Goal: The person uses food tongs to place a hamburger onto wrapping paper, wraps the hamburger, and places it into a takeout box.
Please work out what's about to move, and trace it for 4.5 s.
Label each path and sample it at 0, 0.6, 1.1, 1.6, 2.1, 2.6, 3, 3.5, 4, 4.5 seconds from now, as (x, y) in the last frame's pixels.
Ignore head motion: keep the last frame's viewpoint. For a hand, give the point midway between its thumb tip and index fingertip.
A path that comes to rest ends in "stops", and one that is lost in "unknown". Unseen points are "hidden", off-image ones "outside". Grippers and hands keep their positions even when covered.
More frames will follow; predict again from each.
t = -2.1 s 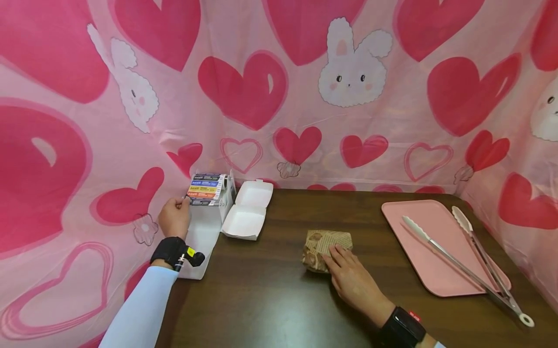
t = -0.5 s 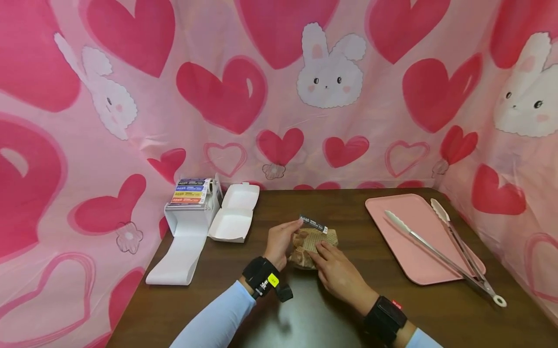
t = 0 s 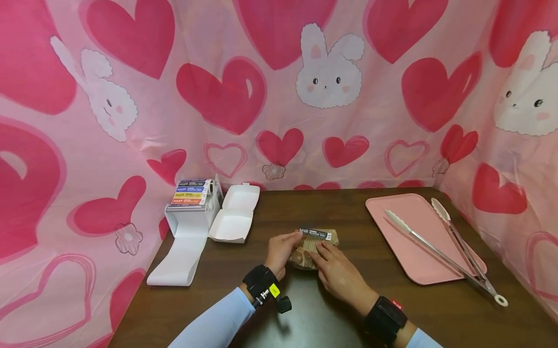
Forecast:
left hand: (299, 235) (297, 240) (295, 240) (290, 240) (307, 247) (307, 250) stops
right hand: (311, 264) (310, 263) (310, 262) (310, 263) (311, 262) (313, 253) (311, 252) (314, 251) stops

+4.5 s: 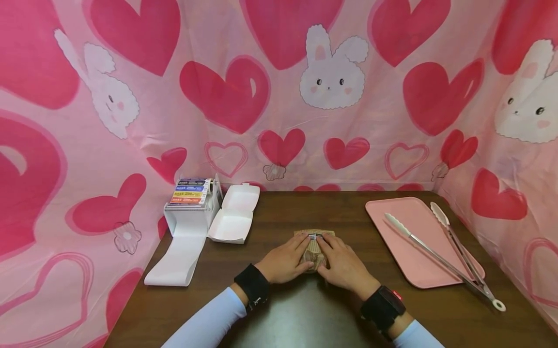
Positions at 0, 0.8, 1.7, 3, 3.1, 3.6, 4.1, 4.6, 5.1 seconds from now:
black label sticker: (313, 237) (311, 235) (320, 239) (336, 246) (337, 246) (342, 249) (350, 252) (357, 255) (362, 257)
hamburger wrapped in brown paper: (313, 251) (310, 251) (322, 253) (336, 261) (337, 261) (342, 264) (350, 267) (358, 269) (361, 272)
clamshell takeout box: (235, 216) (235, 216) (235, 214) (255, 228) (258, 229) (277, 235) (290, 239) (301, 242) (306, 245)
left hand: (307, 253) (299, 248) (235, 242) (261, 261) (266, 263) (286, 271) (301, 277) (312, 282) (317, 285)
right hand: (316, 253) (313, 252) (323, 255) (340, 263) (341, 263) (346, 266) (353, 269) (361, 272) (366, 274)

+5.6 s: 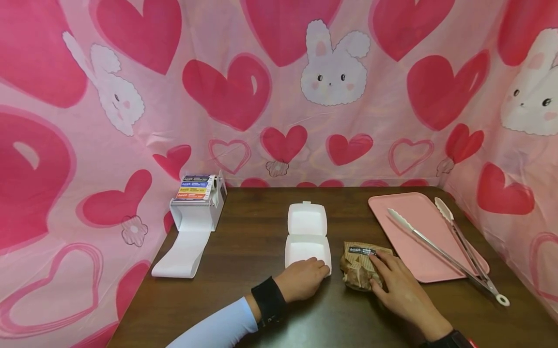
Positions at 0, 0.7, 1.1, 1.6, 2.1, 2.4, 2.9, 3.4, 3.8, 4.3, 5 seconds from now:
black label sticker: (364, 251) (364, 251) (369, 252) (370, 252) (371, 242) (346, 229) (312, 233) (308, 239) (307, 240) stops
hamburger wrapped in brown paper: (364, 266) (365, 266) (370, 268) (370, 270) (371, 259) (346, 247) (312, 251) (310, 258) (309, 258) (306, 255) (305, 255)
left hand: (321, 280) (323, 281) (345, 258) (353, 264) (356, 249) (330, 235) (296, 239) (290, 246) (287, 251) (287, 252) (292, 252)
right hand: (368, 269) (370, 268) (391, 256) (389, 258) (387, 246) (361, 234) (324, 237) (324, 244) (325, 254) (320, 252) (316, 258)

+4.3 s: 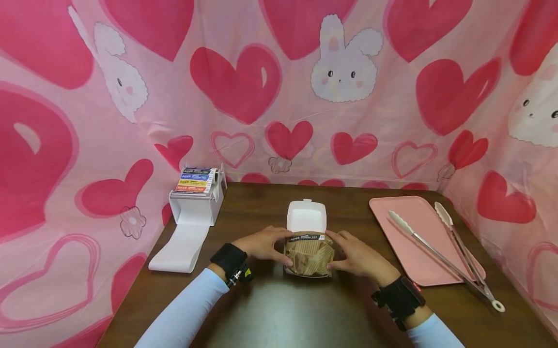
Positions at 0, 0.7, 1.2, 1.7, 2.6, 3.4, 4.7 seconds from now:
clamshell takeout box: (307, 233) (305, 234) (305, 234) (305, 235) (305, 234) (305, 234) (307, 252)
left hand: (290, 251) (294, 251) (293, 252) (294, 252) (276, 220) (283, 204) (295, 254)
right hand: (323, 252) (318, 258) (318, 260) (317, 262) (332, 226) (318, 211) (317, 251)

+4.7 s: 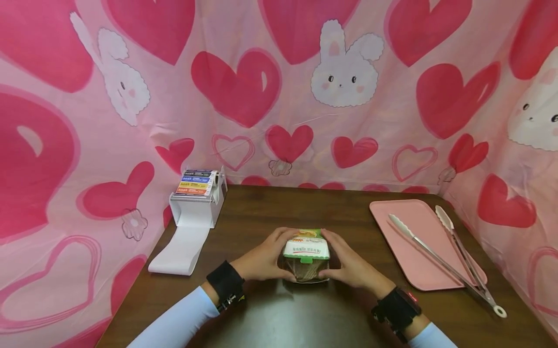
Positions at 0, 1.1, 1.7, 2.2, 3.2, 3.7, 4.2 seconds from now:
left hand: (294, 256) (293, 257) (292, 251) (288, 243) (290, 246) (290, 238) (291, 239)
right hand: (317, 253) (316, 257) (315, 254) (318, 249) (321, 245) stops

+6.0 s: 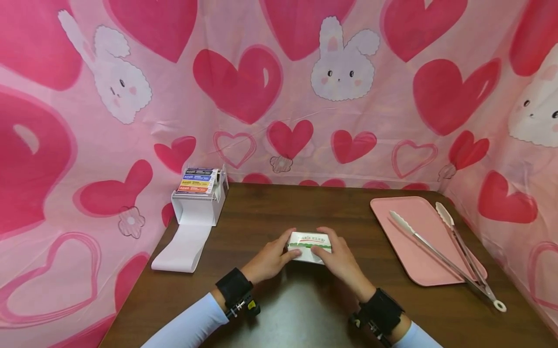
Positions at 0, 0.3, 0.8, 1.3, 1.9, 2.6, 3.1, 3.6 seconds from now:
left hand: (294, 242) (295, 242) (294, 243) (293, 243) (293, 251) (293, 264) (293, 259) (297, 260)
right hand: (312, 240) (311, 241) (310, 241) (318, 244) (319, 255) (318, 268) (319, 259) (317, 262)

